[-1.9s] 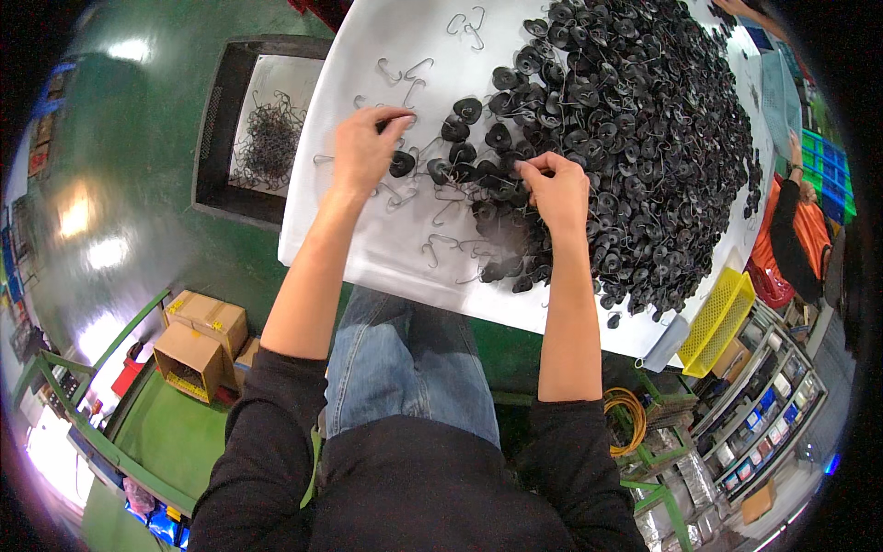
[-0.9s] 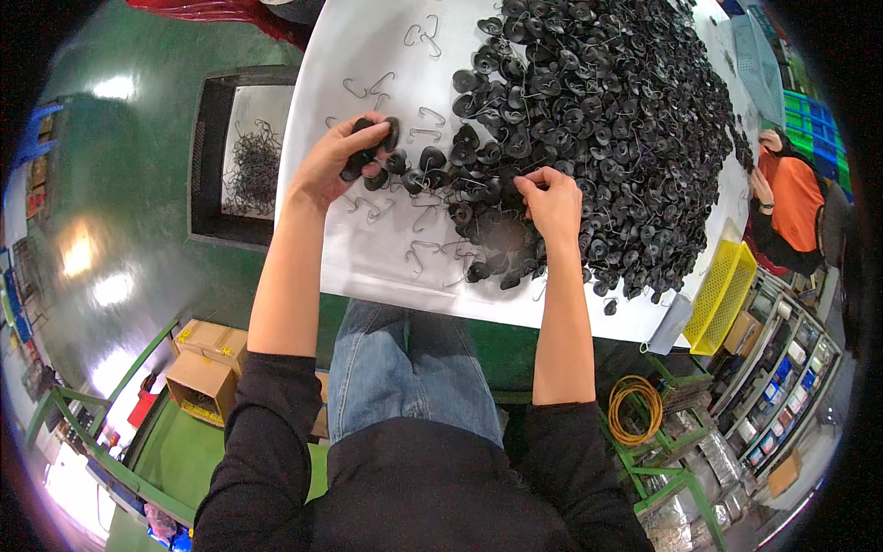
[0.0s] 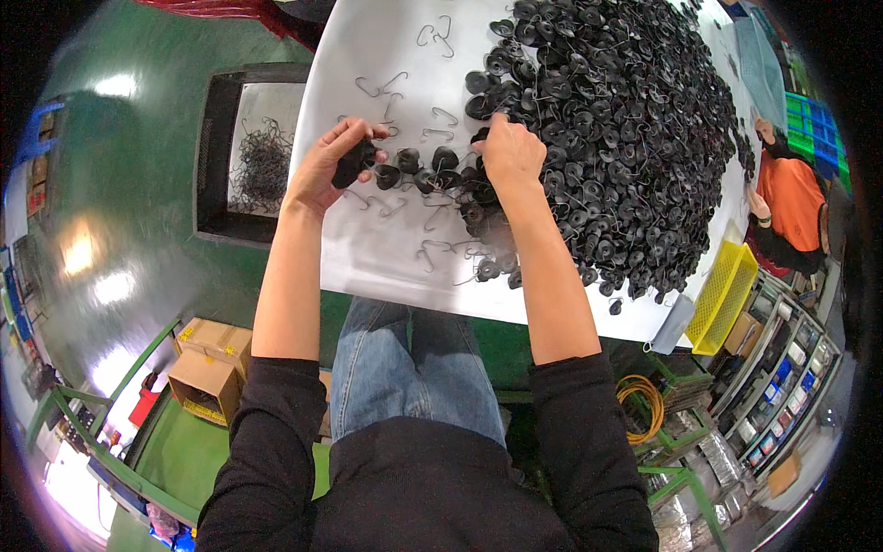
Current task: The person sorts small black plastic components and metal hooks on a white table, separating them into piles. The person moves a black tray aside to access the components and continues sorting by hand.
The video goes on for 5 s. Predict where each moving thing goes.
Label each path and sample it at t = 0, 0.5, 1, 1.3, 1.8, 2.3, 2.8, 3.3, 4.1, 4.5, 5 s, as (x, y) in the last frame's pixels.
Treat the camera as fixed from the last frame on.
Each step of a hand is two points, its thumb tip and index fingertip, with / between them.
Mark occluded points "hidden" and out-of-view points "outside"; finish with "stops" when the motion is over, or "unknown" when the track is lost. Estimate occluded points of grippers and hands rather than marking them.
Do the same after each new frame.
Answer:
handful of black plastic discs: (353, 161) (390, 150) (369, 176) (354, 148) (360, 136) (644, 266) (708, 314) hidden hidden hidden hidden
handful of black plastic discs: (481, 138) (514, 179) (427, 190) (447, 198) (482, 184) (662, 280) (708, 314) hidden hidden hidden hidden
left hand: (365, 121)/(374, 131) (403, 142)/(390, 143) (389, 144)/(389, 162) (388, 145)/(379, 150) (393, 112)/(399, 112) (645, 272)/(645, 259) (702, 268)/(709, 264) (445, 192)/(446, 179) (385, 176)/(380, 154) (407, 176)/(394, 174) (427, 185)/(423, 180)
right hand: (480, 143)/(495, 138) (510, 142)/(501, 157) (396, 169)/(401, 162) (417, 173)/(424, 183) (496, 148)/(472, 144) (614, 228)/(606, 211) (715, 322)/(716, 312) (738, 277)/(742, 281) (462, 174)/(468, 167) (485, 201)/(498, 198) (447, 173)/(450, 163)

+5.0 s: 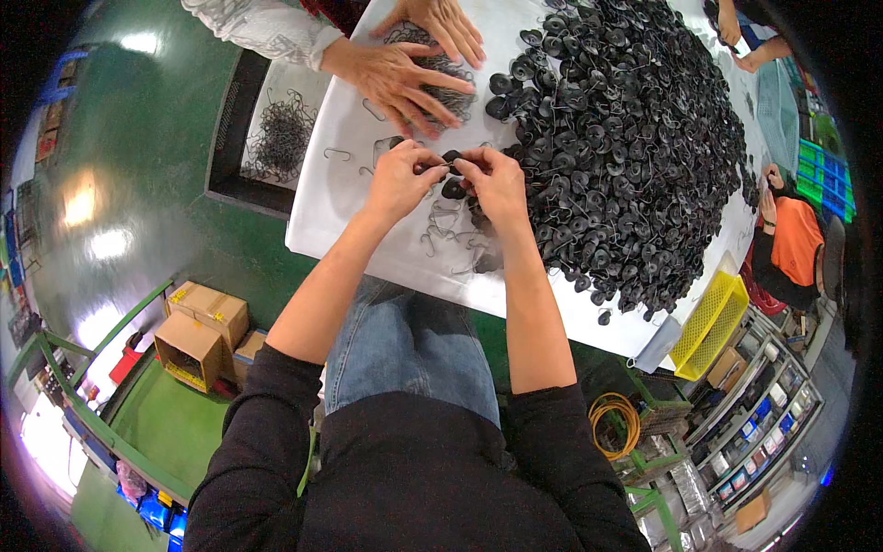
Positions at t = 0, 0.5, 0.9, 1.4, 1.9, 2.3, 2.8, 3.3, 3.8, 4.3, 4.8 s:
handful of black plastic discs: hidden hidden (499, 162) (497, 160) (489, 161) (486, 149) (483, 148) (488, 142) (469, 141) (508, 176) (494, 197)
left hand: (440, 172)/(436, 167) (416, 157)/(413, 147) (407, 150)/(395, 135) (466, 163)/(472, 147) (479, 160)/(485, 142) (467, 138)/(459, 126) (457, 155)/(461, 121) (469, 140)/(470, 136) (450, 132)/(448, 131) (422, 168)/(407, 154) (412, 162)/(417, 162)
right hand: (460, 164)/(465, 155) (487, 166)/(492, 159) (501, 162)/(506, 155) (503, 163)/(506, 154) (502, 151)/(501, 144) (499, 145)/(499, 138) (488, 147)/(489, 131) (503, 140)/(499, 130) (478, 135)/(467, 147) (503, 150)/(493, 152) (476, 194)/(481, 194)

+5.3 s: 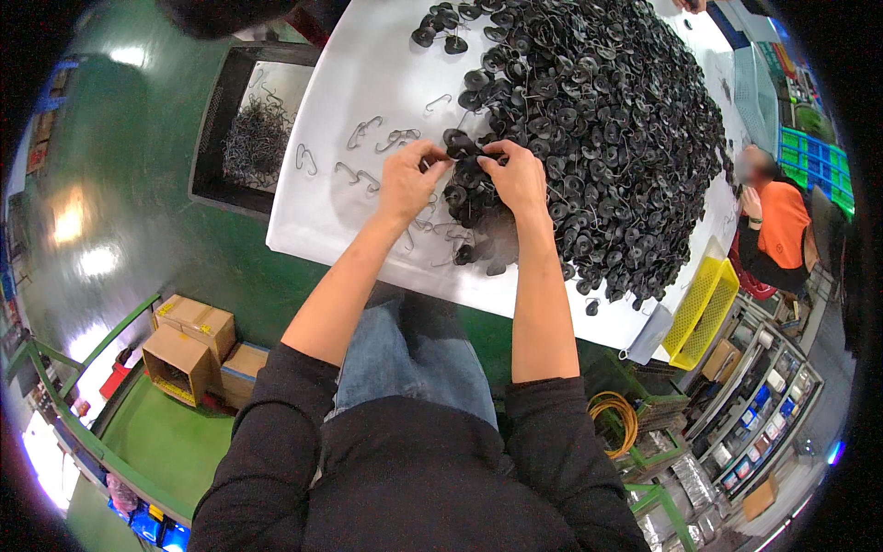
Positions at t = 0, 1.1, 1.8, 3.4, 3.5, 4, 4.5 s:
handful of black plastic discs: hidden (445, 160) hidden (462, 143) (494, 157) (608, 248) (663, 306)
left hand: (448, 170)/(441, 163) (401, 159)/(395, 154) (399, 154)/(394, 149) (397, 146)/(384, 138) (399, 143)/(385, 134) (468, 165)/(468, 156) (563, 200)/(575, 196)
right hand: (481, 161)/(489, 154) (427, 160)/(436, 161) (444, 170)/(452, 174) (456, 151)/(464, 137) (490, 141)/(476, 137) (463, 128)/(437, 131) (681, 306)/(677, 299)

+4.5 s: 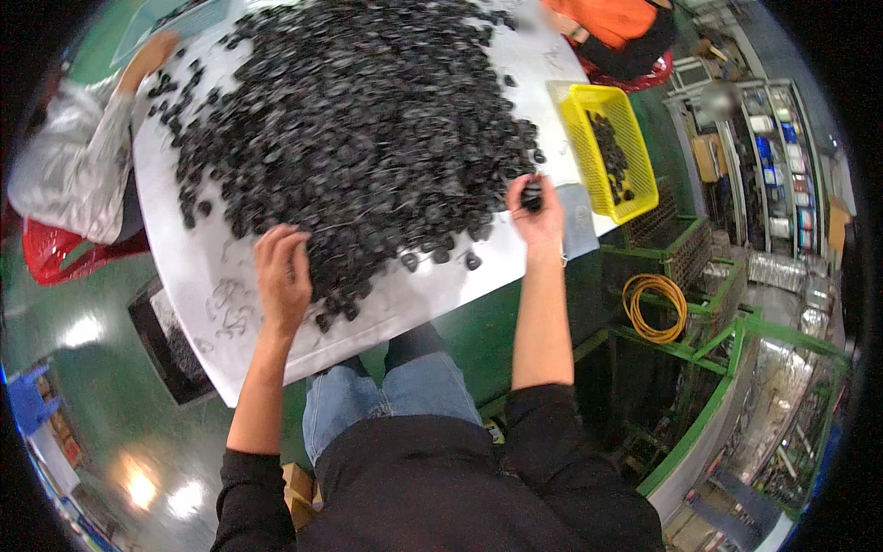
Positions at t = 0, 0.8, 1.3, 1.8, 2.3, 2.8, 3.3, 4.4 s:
handful of black plastic discs: (531, 196) (598, 127) hidden hidden hidden hidden hidden hidden
bunch of metal hooks: (232, 306) (232, 306) (209, 313) (181, 348) (181, 348) (181, 348) (181, 348) hidden
left hand: (300, 248)/(302, 237) (314, 336)/(271, 325) (234, 297)/(215, 277) (248, 335)/(225, 314) (295, 281)/(279, 258) (225, 312)/(224, 298) (219, 286)/(214, 271) (205, 267)/(201, 260)
right hand: (548, 178)/(539, 176) (601, 131)/(604, 129) (315, 223)/(315, 213) (223, 309)/(211, 285) (328, 299)/(345, 276) (279, 313)/(276, 309) (237, 255)/(233, 253) (216, 251)/(202, 242)

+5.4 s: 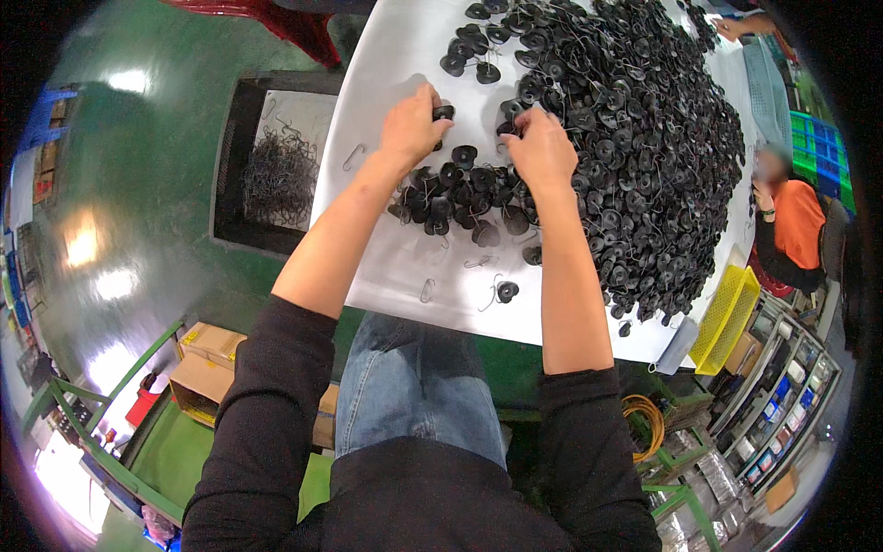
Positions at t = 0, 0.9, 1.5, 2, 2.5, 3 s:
handful of black plastic discs: (441, 117) (377, 160) (396, 179) (413, 200) (434, 194) hidden
left hand: (451, 120)/(436, 101) (386, 136)/(402, 126) (399, 148)/(414, 145) (428, 174)/(434, 175) (444, 198)/(440, 185) (457, 211)/(456, 201)
right hand: (508, 135)/(521, 125) (477, 170)/(476, 180) (494, 168)/(504, 166) (496, 194)/(501, 197) (488, 206)/(483, 200) (500, 204)/(505, 194)

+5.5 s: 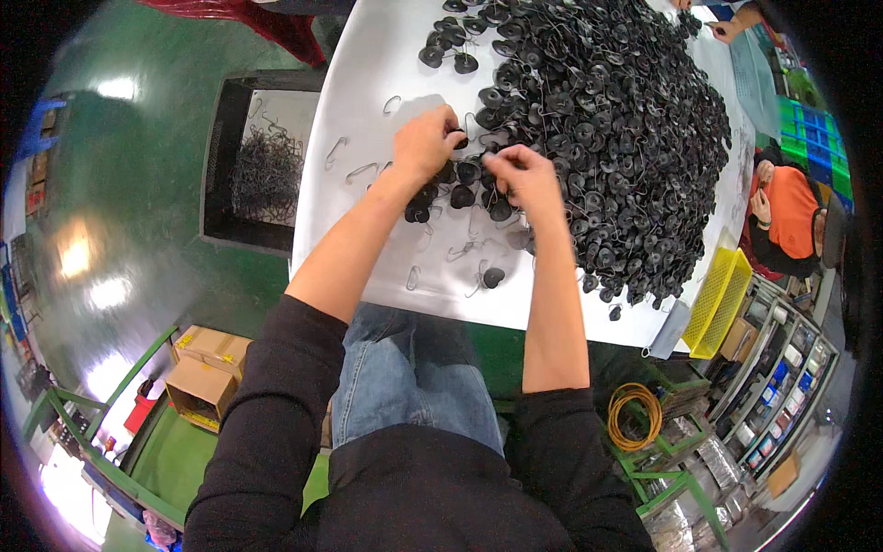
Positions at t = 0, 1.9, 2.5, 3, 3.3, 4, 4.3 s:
handful of black plastic discs: (455, 138) hidden (707, 324) (740, 317) hidden hidden hidden
left hand: (464, 135)/(453, 122) (651, 286)/(662, 275) (617, 181)/(621, 173) (428, 170)/(421, 149) (430, 152)/(429, 142) (425, 158)/(431, 141) (416, 158)/(426, 140)
right hand: (489, 161)/(498, 159) (653, 249)/(648, 235) (709, 328)/(699, 309) (648, 223)/(660, 208) (473, 158)/(476, 149) (443, 141)/(454, 146) (443, 156)/(450, 170)

